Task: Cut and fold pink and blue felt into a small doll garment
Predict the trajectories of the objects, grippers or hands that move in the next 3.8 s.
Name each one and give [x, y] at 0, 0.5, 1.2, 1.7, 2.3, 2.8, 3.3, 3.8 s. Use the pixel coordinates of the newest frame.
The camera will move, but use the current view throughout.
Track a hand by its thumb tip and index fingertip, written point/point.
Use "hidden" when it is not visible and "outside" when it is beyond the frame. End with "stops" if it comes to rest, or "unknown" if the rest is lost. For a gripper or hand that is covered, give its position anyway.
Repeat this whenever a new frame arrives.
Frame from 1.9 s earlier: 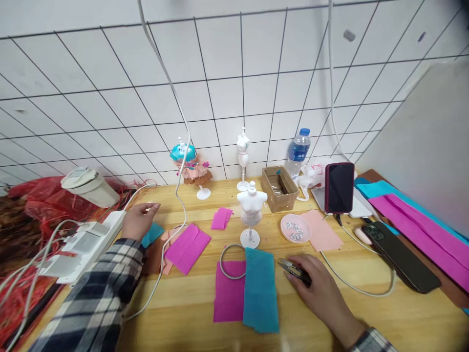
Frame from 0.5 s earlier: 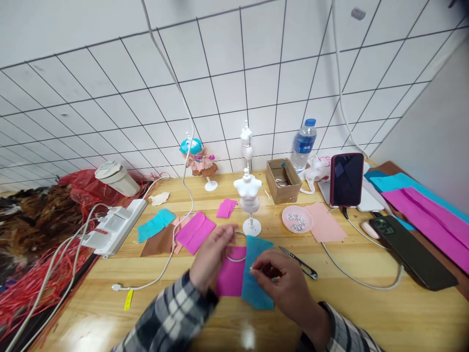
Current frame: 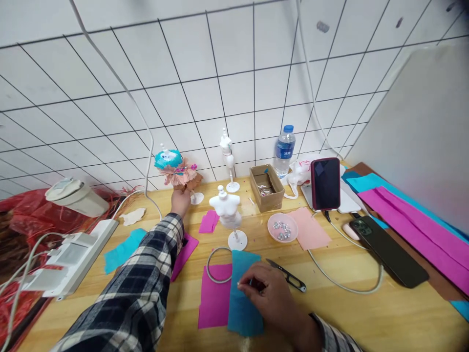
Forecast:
mini mannequin in ruffled dress: [180, 174] [185, 219] [193, 298] [192, 301] [194, 306] [198, 304] [203, 303] [186, 291]
small pearl bead: [239, 285] [217, 266] hidden hidden hidden hidden hidden hidden
left hand: [194, 184]/[194, 185] [195, 236]/[193, 246] [198, 326]/[196, 344] [196, 331]/[193, 351] [192, 340]/outside [194, 344]/outside [197, 350]/outside [191, 322]/[192, 327]
right hand: [240, 286]/[240, 288] [223, 270]/[220, 273] [212, 275]/[210, 280] [213, 288]/[208, 290] [214, 292]/[212, 297] [217, 293]/[215, 298] [230, 289]/[232, 306] [241, 297]/[231, 288]

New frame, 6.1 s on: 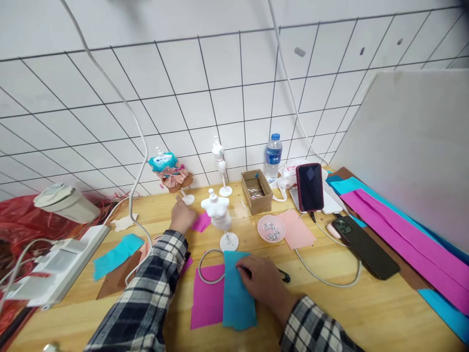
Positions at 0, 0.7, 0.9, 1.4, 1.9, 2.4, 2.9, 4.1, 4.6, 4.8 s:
black thread snips: [284, 276] [284, 276] [284, 276] [284, 276] [284, 276] [275, 271] [267, 267] [228, 293] [225, 310] [226, 309]
blue felt sheet: [238, 290] [238, 290] [238, 290] [247, 294] [238, 319] [234, 315] [216, 295] [201, 286] stops
right hand: [242, 269]/[237, 270] [255, 264]/[249, 260] [246, 286]/[238, 283] [248, 271]/[248, 267] [243, 291]/[243, 257] [264, 264]/[267, 258] [274, 271]/[277, 273] [231, 293]/[235, 300] [230, 300]/[236, 318] [229, 300]/[235, 316]

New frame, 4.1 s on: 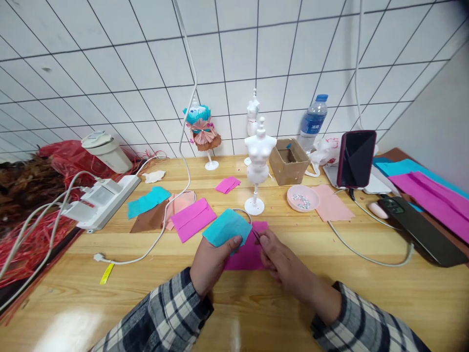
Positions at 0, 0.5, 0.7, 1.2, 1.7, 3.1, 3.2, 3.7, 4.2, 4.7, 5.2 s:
black thread snips: [257, 237] [254, 250] [255, 249] hidden hidden hidden hidden [251, 248] [251, 250] [250, 248] [250, 245]
blue felt sheet: [227, 230] [229, 229] [231, 229] [231, 231] [232, 231] [237, 234] [237, 234] [232, 232] [228, 229] [232, 231] [228, 228]
left hand: [241, 236]/[240, 226] [243, 242]/[238, 241] [245, 243]/[238, 243] [249, 245]/[244, 237] [249, 245]/[243, 239] [253, 254]/[251, 241] [254, 255]/[251, 242] [239, 241]/[242, 230] [246, 245]/[244, 234] [252, 252]/[251, 240] [239, 240]/[242, 230]
right hand: [258, 240]/[259, 251] [257, 245]/[260, 265] [257, 245]/[259, 264] [256, 245]/[258, 261] [255, 245]/[259, 263] [253, 248]/[253, 263] [253, 248]/[253, 263] [254, 247]/[257, 262] [254, 249]/[258, 267] [255, 249]/[255, 264] [255, 247]/[256, 263]

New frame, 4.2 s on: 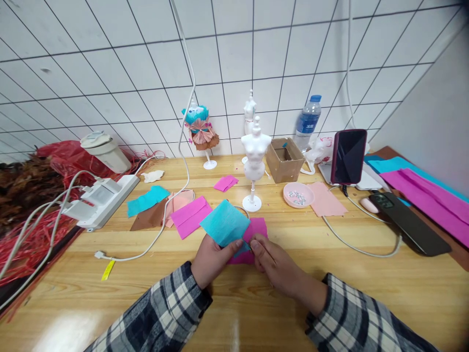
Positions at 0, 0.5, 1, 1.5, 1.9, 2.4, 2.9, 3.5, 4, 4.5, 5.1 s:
right hand: [251, 242]/[255, 260] [252, 242]/[253, 257] [251, 240]/[253, 256] [252, 242]/[251, 256] [251, 242]/[250, 255] [251, 241]/[250, 254] [251, 241]/[254, 256] [250, 242]/[249, 253] [251, 242]/[243, 247] [251, 242]/[246, 250] [251, 242]/[248, 251]

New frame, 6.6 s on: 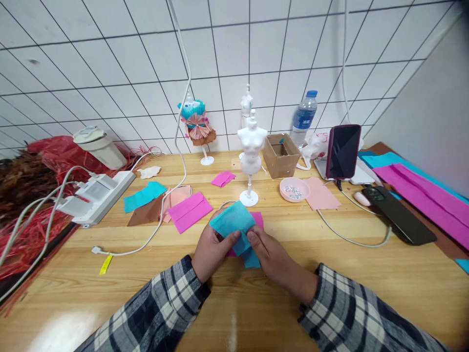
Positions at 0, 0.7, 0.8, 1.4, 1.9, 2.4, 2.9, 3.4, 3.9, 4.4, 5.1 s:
blue felt sheet: [234, 224] [236, 225] [236, 226] [240, 226] [241, 228] [243, 228] [245, 233] [246, 234] [247, 237] stops
left hand: [243, 231]/[238, 217] [243, 231]/[235, 209] [239, 228]/[232, 209] [243, 229]/[232, 208] [241, 226]/[235, 212] [242, 228]/[239, 231] [244, 229]/[242, 236] [243, 227]/[241, 237] [248, 232]/[245, 244] stops
right hand: [248, 234]/[247, 245] [249, 233]/[244, 240] [248, 232]/[243, 239] [249, 233]/[243, 237] [249, 233]/[241, 235] [249, 233]/[244, 238] [251, 232]/[245, 239] [250, 233]/[243, 241] [253, 230]/[252, 246] [252, 230]/[254, 247] [252, 230]/[248, 241]

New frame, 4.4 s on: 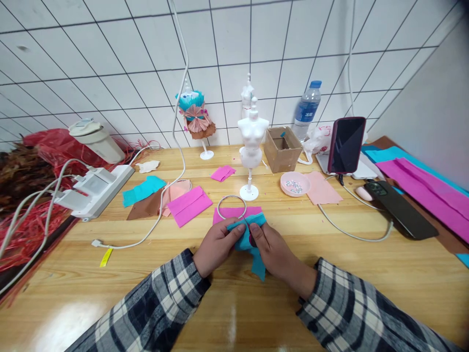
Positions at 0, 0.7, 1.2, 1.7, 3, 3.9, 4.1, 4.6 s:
black thread snips: hidden hidden hidden [245, 231] [304, 214] stops
blue felt sheet: [245, 233] [247, 234] [248, 233] [252, 221] [235, 236] [245, 280] [242, 263] [237, 255]
blue felt strip: hidden hidden hidden [196, 208] [179, 212] stops
left hand: [246, 226]/[244, 237] [243, 223]/[242, 237] [242, 221]/[242, 235] [186, 191]/[186, 186] [221, 230]/[229, 228] [237, 286]/[253, 246] [233, 261]/[232, 260] [218, 248]/[223, 244]
right hand: [252, 224]/[254, 241] [251, 224]/[248, 235] [250, 225]/[249, 238] [246, 235]/[251, 238] [270, 215]/[263, 208] [250, 280]/[231, 273] [255, 264]/[242, 249] [256, 247]/[257, 251]

